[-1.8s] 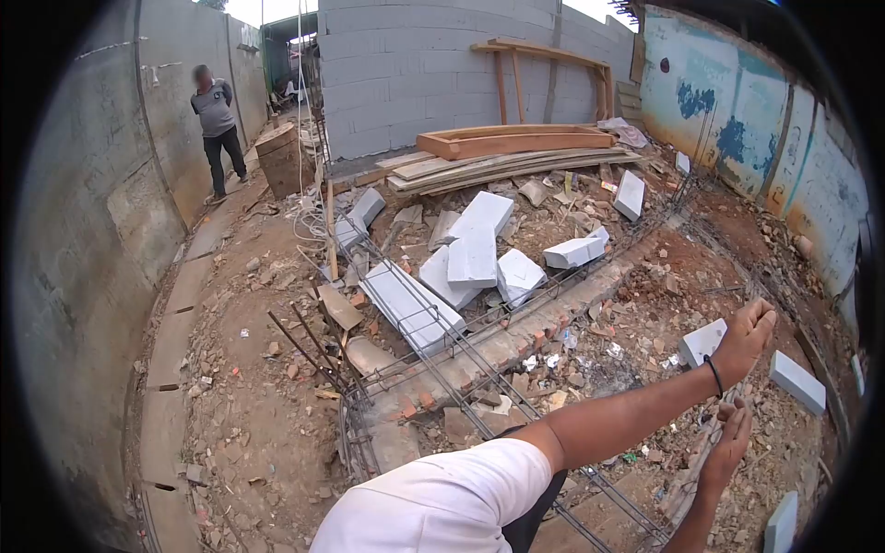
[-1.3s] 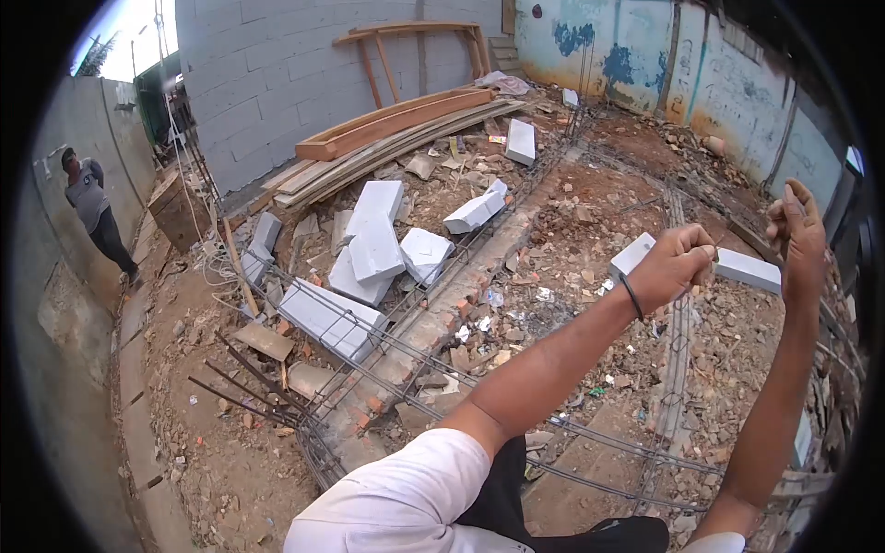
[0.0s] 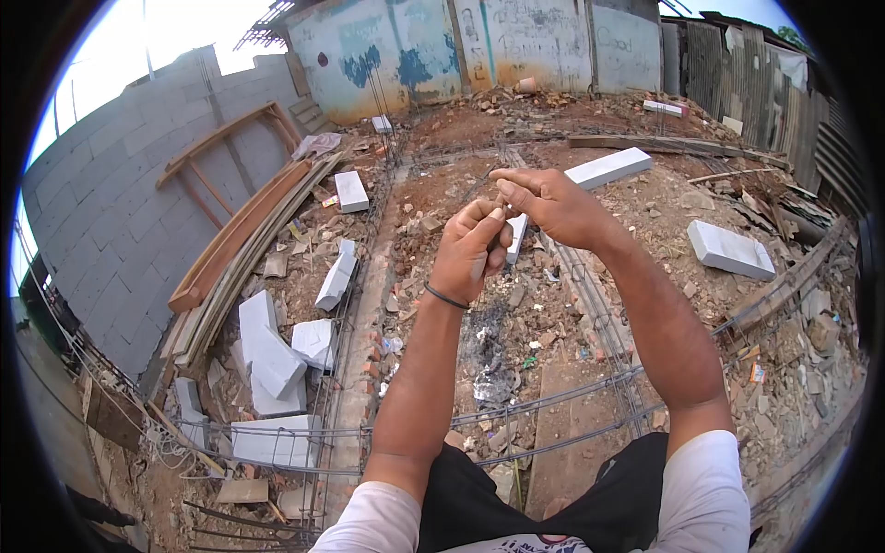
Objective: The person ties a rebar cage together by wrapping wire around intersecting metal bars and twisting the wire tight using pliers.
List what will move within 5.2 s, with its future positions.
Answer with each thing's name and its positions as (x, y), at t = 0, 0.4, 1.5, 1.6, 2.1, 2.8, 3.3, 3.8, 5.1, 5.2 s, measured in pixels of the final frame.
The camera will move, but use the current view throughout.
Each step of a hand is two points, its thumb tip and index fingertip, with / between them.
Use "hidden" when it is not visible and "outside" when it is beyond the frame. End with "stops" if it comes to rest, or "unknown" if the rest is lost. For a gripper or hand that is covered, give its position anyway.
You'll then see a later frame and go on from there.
thin tie wire: (501, 205) (463, 255) (495, 247) (499, 250) (504, 255) (494, 306) (521, 348) (549, 393) (507, 272) (509, 271)
left hand: (499, 210)/(504, 218) (427, 195)/(437, 194) (407, 196)/(427, 195) (419, 193)/(444, 194) (447, 191)/(464, 205) (397, 189)/(422, 211) (402, 196)/(436, 224) (399, 198)/(421, 232) (439, 200)/(441, 200) (437, 201)/(438, 202)
right hand: (505, 193)/(499, 177) (480, 289)/(478, 274) (572, 296)/(572, 290) (563, 305)/(563, 302) (557, 323)/(564, 323) (561, 367)/(561, 366) (586, 316)/(592, 316) (573, 415)/(574, 418) (570, 325)/(567, 316) (577, 325)/(575, 313)

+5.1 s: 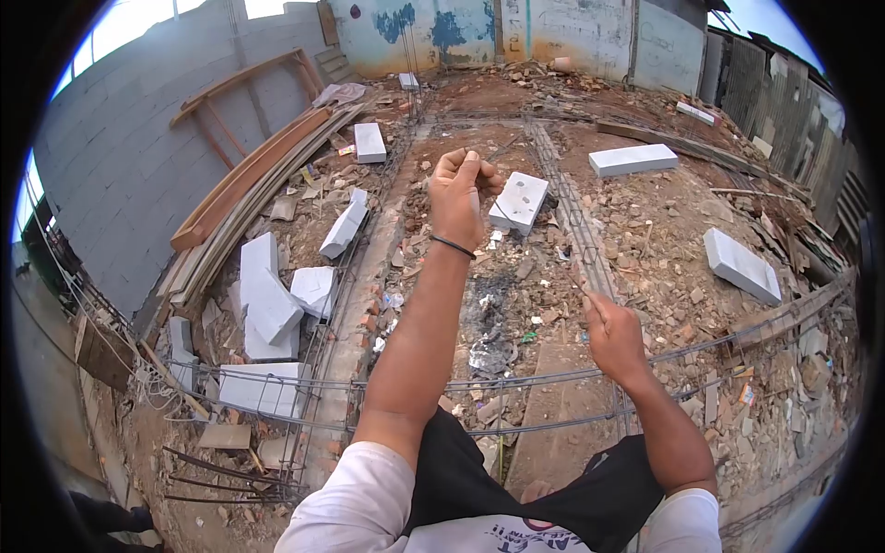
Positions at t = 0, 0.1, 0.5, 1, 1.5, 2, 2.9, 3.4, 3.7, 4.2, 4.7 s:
thin tie wire: (532, 238) (535, 237) (538, 235) (535, 240) (613, 265) (538, 301) (507, 408) (496, 438) (496, 440) (497, 419) (502, 435)
left hand: (471, 152)/(474, 153) (470, 152)/(470, 154) (468, 150)/(476, 155) (460, 136)/(478, 147) (455, 145)/(466, 158) (468, 158)/(464, 186) (503, 431)/(490, 431) (498, 427)/(484, 426) (493, 431)/(493, 432) stops
right hand: (589, 304)/(587, 294) (596, 305)/(595, 292) (608, 302)/(606, 285) (599, 301)/(598, 302) (629, 320)/(617, 326) (580, 347)/(580, 345) (574, 467)/(581, 470) (490, 458)/(487, 465) (488, 457)/(486, 463) (504, 399)/(499, 392) (510, 446)/(512, 450)

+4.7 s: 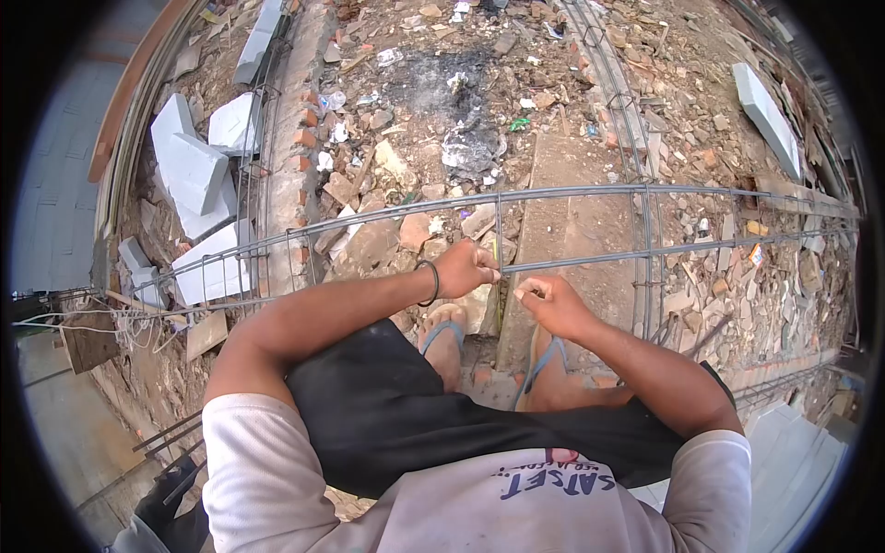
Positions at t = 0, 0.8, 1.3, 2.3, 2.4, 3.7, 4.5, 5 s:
thin tie wire: (506, 276) (499, 255) (494, 244) (509, 270) (510, 276) (512, 260) (499, 268) (500, 264)
long metal pliers with red bands: (655, 348) (655, 348) (655, 348) (655, 348) (655, 348) hidden (703, 279) (579, 254)
left hand: (495, 278)/(495, 277) (506, 276)/(487, 269) (505, 277)/(487, 268) (511, 267)/(500, 277) (508, 270)/(492, 276) (509, 258)/(493, 268) (498, 272)/(491, 275) (498, 264)/(486, 273)
right hand: (520, 296)/(522, 300) (519, 264)/(512, 267) (506, 258)/(501, 256) (501, 278)/(503, 286) (507, 293)/(511, 298) (650, 363)/(655, 369) (718, 288)/(715, 288) (599, 259)/(587, 264)

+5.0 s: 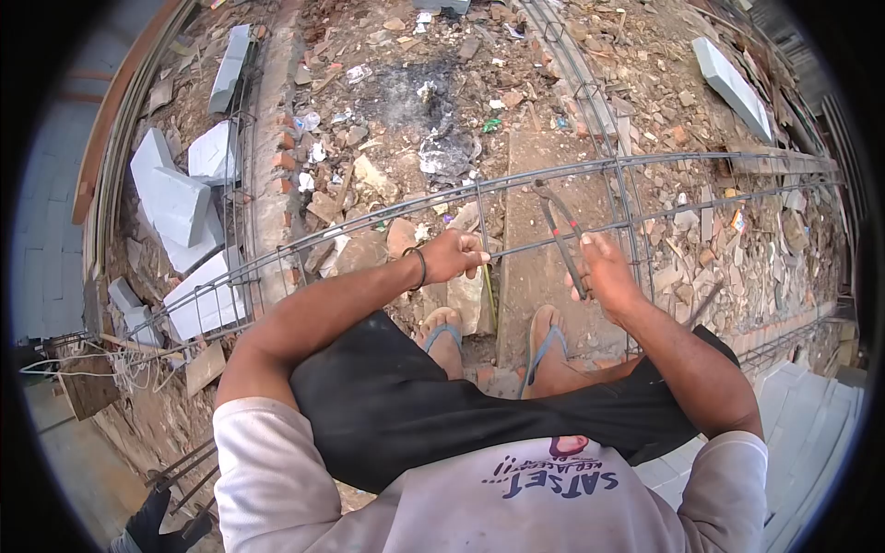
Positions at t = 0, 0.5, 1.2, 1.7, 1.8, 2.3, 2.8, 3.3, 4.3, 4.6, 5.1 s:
long metal pliers with red bands: (564, 235) (501, 233) (519, 222) (563, 280) (558, 291) (541, 295) (534, 309) (543, 335) (559, 340) (550, 335) (556, 330)
left hand: (488, 258)/(477, 268) (491, 262)/(478, 272) (490, 258)/(478, 270) (490, 249)/(481, 267) (489, 249)/(481, 268) (492, 256)/(480, 270) (496, 257)/(478, 272) (511, 343)/(554, 310) (539, 324)/(569, 308) (528, 326)/(553, 313) (530, 315)/(553, 301)
right hand: (584, 239)/(573, 245) (528, 213)/(523, 204) (529, 208)/(521, 211) (587, 312)/(595, 305) (582, 327)/(590, 323) (564, 348)/(565, 316) (557, 353)/(562, 339) (569, 323)/(559, 343) (547, 353)/(550, 354) (558, 356)/(574, 334) (549, 359)/(578, 317)

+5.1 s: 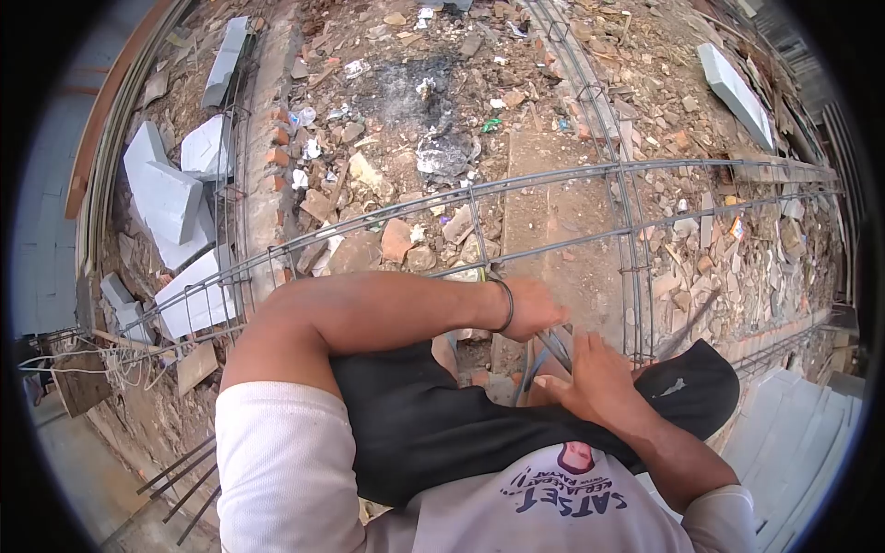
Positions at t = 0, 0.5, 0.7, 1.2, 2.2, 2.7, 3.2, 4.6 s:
long metal pliers with red bands: (556, 341) (554, 352) (553, 337) (544, 346) (552, 219) (552, 211) (601, 205) (588, 192)
left hand: (529, 325)/(553, 311) (534, 336)/(559, 317) (528, 327)/(551, 314) (517, 346)/(540, 320) (518, 156)/(553, 172) (559, 218)/(538, 224) (512, 249)/(494, 249) (435, 224)/(442, 221)
right hand: (548, 372)/(579, 329) (547, 358)/(547, 366) (547, 363)/(579, 333) (562, 359)/(570, 327) (587, 263)/(568, 284) (557, 259)/(550, 250) (598, 244)/(611, 233) (459, 183)/(466, 186)

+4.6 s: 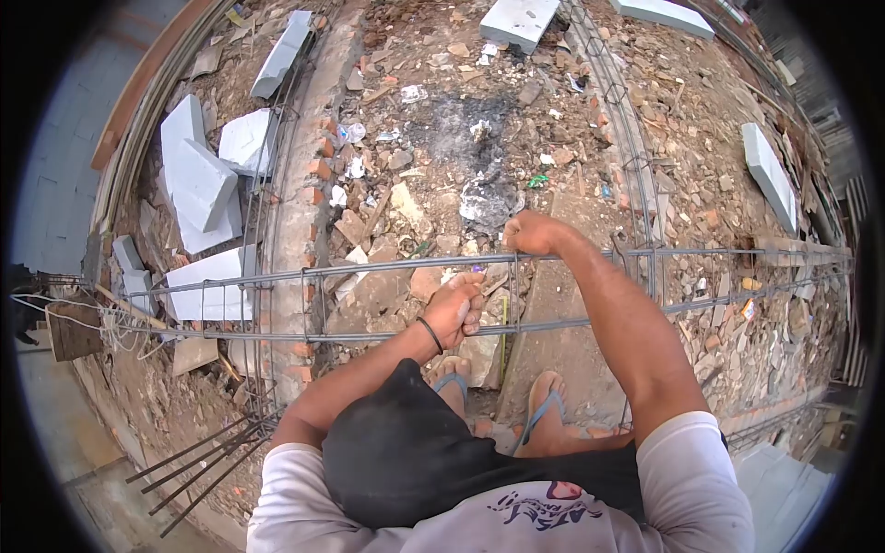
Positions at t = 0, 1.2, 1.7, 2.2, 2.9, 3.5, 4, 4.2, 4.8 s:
thin tie wire: (498, 256) (504, 252) (524, 256) (533, 256) (517, 243) (524, 225) (516, 234) (508, 231) (498, 239)
left hand: (479, 285)/(484, 282) (503, 276)/(507, 271) (518, 258)/(520, 269) (522, 256)/(499, 250) (522, 254)/(502, 254) (508, 229)/(502, 219) (398, 155)/(397, 161) (476, 246)/(489, 230) (507, 254)/(514, 255)
right hand: (506, 245)/(511, 248) (510, 237)/(520, 234) (532, 266)/(538, 275) (542, 264)/(553, 253) (510, 252)/(511, 262) (532, 251)/(519, 225) (514, 228)/(523, 227) (511, 228)/(520, 227) (504, 237)/(510, 235)

